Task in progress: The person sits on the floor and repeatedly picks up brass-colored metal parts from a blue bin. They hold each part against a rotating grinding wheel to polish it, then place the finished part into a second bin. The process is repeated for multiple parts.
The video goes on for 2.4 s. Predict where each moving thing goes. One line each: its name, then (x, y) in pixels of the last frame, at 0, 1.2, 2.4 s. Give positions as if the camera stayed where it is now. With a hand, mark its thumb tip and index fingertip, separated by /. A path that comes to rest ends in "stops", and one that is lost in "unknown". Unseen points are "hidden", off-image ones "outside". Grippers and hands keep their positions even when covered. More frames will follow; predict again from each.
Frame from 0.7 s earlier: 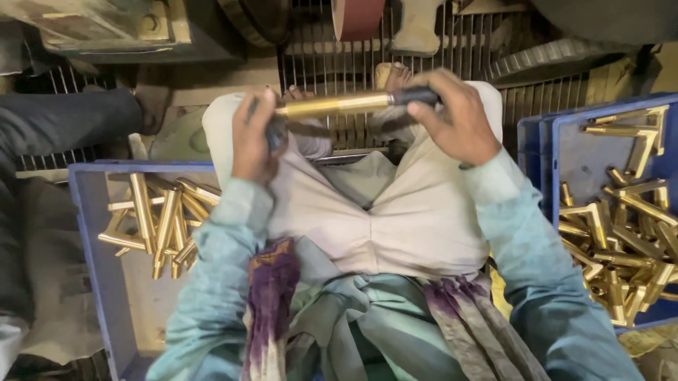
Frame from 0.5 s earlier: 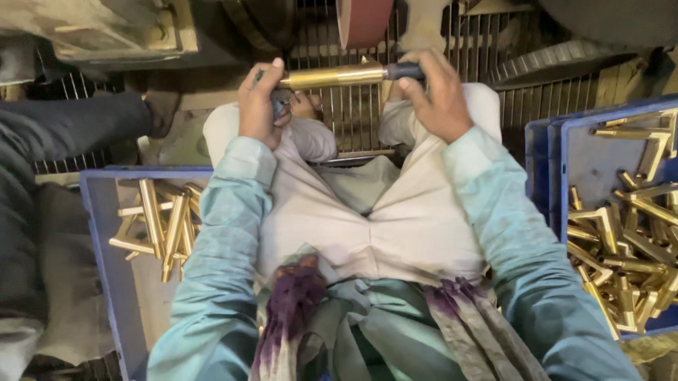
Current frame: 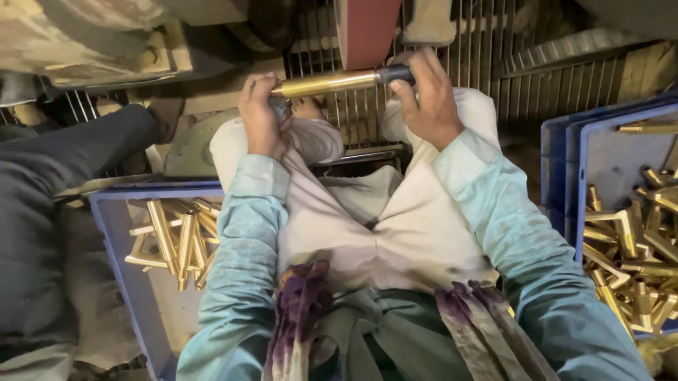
right hand: (396, 83)/(397, 68) (395, 65)/(394, 56) (404, 76)/(407, 64)

